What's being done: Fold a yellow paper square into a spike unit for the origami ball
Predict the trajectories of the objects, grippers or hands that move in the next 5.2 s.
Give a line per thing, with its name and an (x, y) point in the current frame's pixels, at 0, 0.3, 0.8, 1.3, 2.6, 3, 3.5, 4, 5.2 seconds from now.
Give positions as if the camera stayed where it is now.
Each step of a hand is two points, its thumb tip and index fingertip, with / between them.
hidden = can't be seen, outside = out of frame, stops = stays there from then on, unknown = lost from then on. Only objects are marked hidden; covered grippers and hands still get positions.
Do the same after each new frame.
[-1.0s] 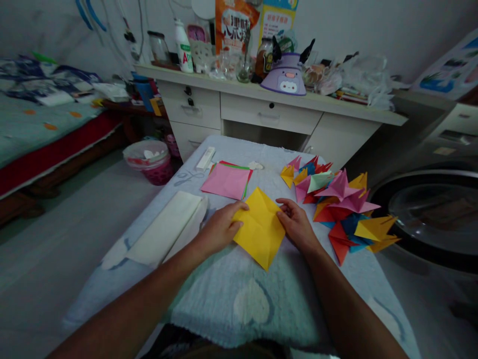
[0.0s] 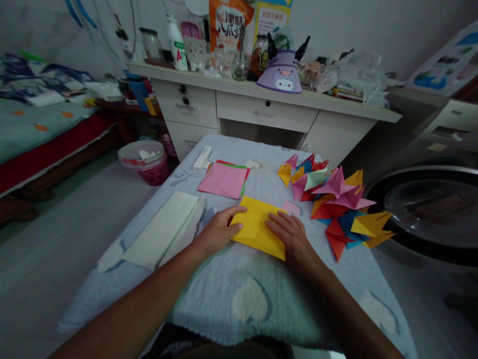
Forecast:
yellow paper square: (259, 226) (258, 229) (259, 230) (261, 236) (261, 231) (262, 231) (264, 231) (260, 227) (259, 230)
left hand: (245, 227)/(248, 211) (240, 229)/(247, 213) (228, 237)/(250, 218) (241, 272)/(256, 231) (243, 233)/(248, 208) (242, 234)/(249, 221) (252, 242)/(261, 240) (253, 249)/(258, 245) (224, 251)/(234, 247)
right hand: (279, 240)/(265, 223) (276, 241)/(261, 229) (277, 246)/(266, 230) (281, 243)/(271, 227) (278, 234)/(289, 210) (279, 234)/(288, 210) (281, 233)/(284, 216) (270, 246)/(262, 246) (278, 268)/(270, 248)

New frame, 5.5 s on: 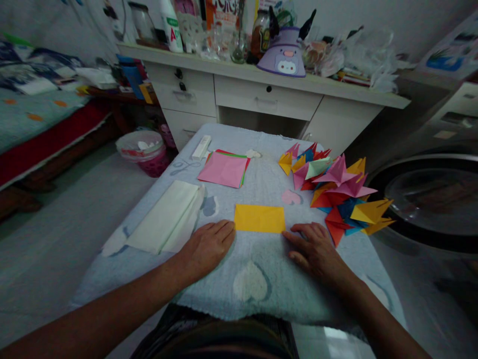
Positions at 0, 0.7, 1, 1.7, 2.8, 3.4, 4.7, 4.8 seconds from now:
yellow paper square: (260, 218) (260, 218) (259, 218) (259, 207) (255, 206) (258, 208) stops
left hand: (225, 236)/(235, 234) (251, 216)/(246, 197) (248, 222)/(246, 207) (239, 198)/(245, 202) (230, 209)/(243, 200) (236, 227)/(254, 211) (241, 216)/(249, 204) (241, 216)/(248, 205)
right hand: (291, 251)/(283, 236) (268, 219)/(272, 197) (269, 221)/(269, 208) (280, 213)/(277, 212) (272, 223)/(262, 215) (277, 225)/(268, 215) (276, 216)/(282, 196) (276, 217)/(284, 197)

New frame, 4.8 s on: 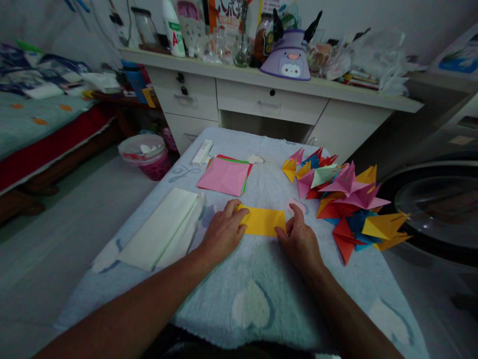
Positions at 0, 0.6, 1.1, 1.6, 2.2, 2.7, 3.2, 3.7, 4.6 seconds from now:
left hand: (242, 226)/(250, 214) (247, 229)/(255, 225) (250, 243)/(256, 238) (233, 246)/(239, 241) (230, 245)/(236, 242) (226, 245)/(233, 241) (233, 239)/(231, 242) (244, 223)/(243, 196) (233, 223)/(241, 226)
right hand: (280, 228)/(288, 206) (280, 226)/(276, 215) (272, 238)/(256, 233) (253, 257)/(249, 234) (275, 251)/(266, 238) (288, 247)/(278, 239) (291, 236)/(292, 246) (281, 226)/(284, 213) (288, 231)/(281, 227)

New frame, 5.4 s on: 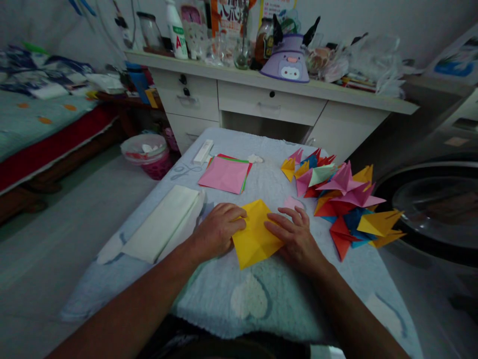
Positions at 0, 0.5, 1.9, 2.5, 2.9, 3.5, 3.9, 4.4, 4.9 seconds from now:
yellow paper square: (255, 233) (251, 230) (257, 219) (256, 221) (255, 222) (254, 217) (262, 224) (261, 232) (262, 238)
left hand: (240, 228)/(245, 230) (236, 240)/(243, 234) (247, 221)/(244, 219) (245, 223)/(242, 221) (243, 225)/(238, 223) (243, 225)/(246, 216) (248, 234)/(249, 229) (253, 227)/(251, 232) (255, 231)/(248, 238)
right hand: (274, 238)/(265, 226) (270, 253)/(260, 232) (267, 235)/(268, 212) (268, 238)/(263, 222) (272, 237)/(268, 215) (276, 226)/(279, 208) (272, 231)/(272, 213) (270, 232)/(272, 239) (269, 230)/(269, 235)

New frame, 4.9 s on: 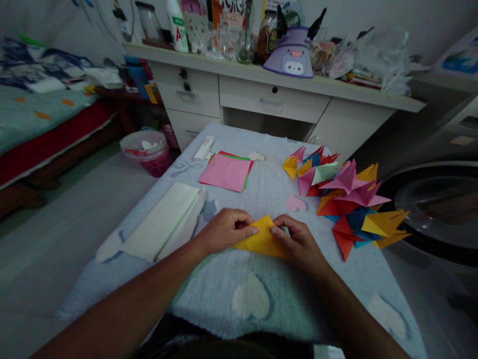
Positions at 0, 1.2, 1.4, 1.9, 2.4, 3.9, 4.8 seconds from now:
yellow paper square: (264, 237) (265, 239) (265, 239) (262, 226) (259, 214) (253, 213) (254, 216)
left hand: (257, 230)/(250, 237) (259, 229)/(250, 237) (258, 228)/(253, 236) (252, 220)/(250, 225) (244, 207)/(244, 208) (237, 243)/(241, 235) (221, 242)/(219, 238)
right hand: (272, 229)/(271, 234) (272, 227)/(273, 233) (273, 226)/(273, 233) (272, 231)/(272, 230) (278, 221)/(280, 214) (254, 247)/(249, 231) (289, 241)/(279, 236)

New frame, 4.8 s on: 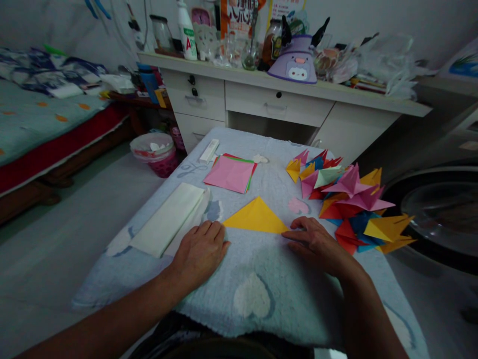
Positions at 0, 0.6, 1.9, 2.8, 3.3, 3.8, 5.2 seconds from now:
yellow paper square: (257, 217) (257, 217) (260, 216) (267, 221) (269, 215) (261, 214) (262, 216)
left hand: (224, 241)/(222, 238) (224, 241)/(221, 237) (250, 223)/(248, 195) (249, 220)/(256, 222) (243, 213)/(249, 219) (240, 223)/(250, 199) (243, 225)/(260, 222)
right hand: (291, 243)/(281, 238) (300, 246)/(288, 237) (270, 223)/(271, 209) (276, 223)/(273, 219) (288, 209)/(291, 206) (288, 213)/(284, 208) (278, 225)/(275, 222)

